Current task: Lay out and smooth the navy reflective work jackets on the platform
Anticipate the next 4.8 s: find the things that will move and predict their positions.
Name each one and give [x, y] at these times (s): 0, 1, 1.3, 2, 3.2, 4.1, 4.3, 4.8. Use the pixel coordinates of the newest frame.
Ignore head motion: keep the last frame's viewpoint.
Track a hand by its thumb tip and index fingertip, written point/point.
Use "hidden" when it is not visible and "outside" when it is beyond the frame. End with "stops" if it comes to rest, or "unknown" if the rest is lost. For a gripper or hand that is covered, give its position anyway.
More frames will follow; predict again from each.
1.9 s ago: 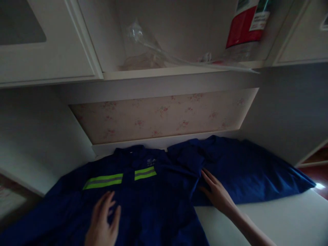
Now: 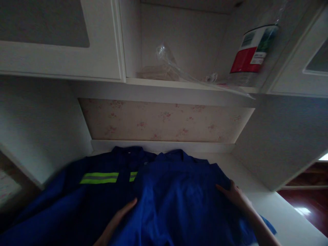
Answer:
navy work jacket with reflective stripe and white logo: [184, 202] [108, 227] [107, 239] outside [113, 228] [118, 215] [118, 214] [121, 200]
right hand: [217, 182]/[226, 180] [187, 212]/[184, 205] unknown

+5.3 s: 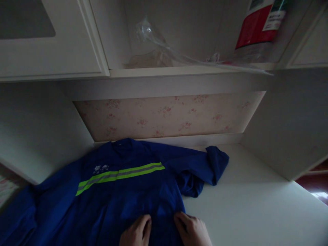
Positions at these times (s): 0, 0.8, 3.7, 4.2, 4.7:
navy work jacket with reflective stripe and white logo: [126, 202] [127, 203] [173, 219] [170, 227] [177, 220]
left hand: [147, 221]/[152, 222] [146, 222]/[152, 222] outside/[58, 230] outside/[50, 224] [160, 222]/[157, 199]

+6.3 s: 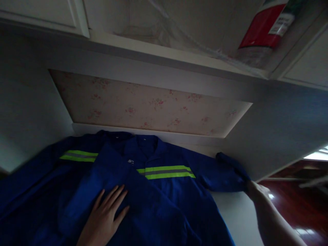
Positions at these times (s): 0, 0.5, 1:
navy work jacket with reflective stripe and white logo: [149, 202] [150, 204] [146, 208]
left hand: [127, 209]/[129, 191] [126, 210]/[129, 192] [117, 210]/[125, 199]

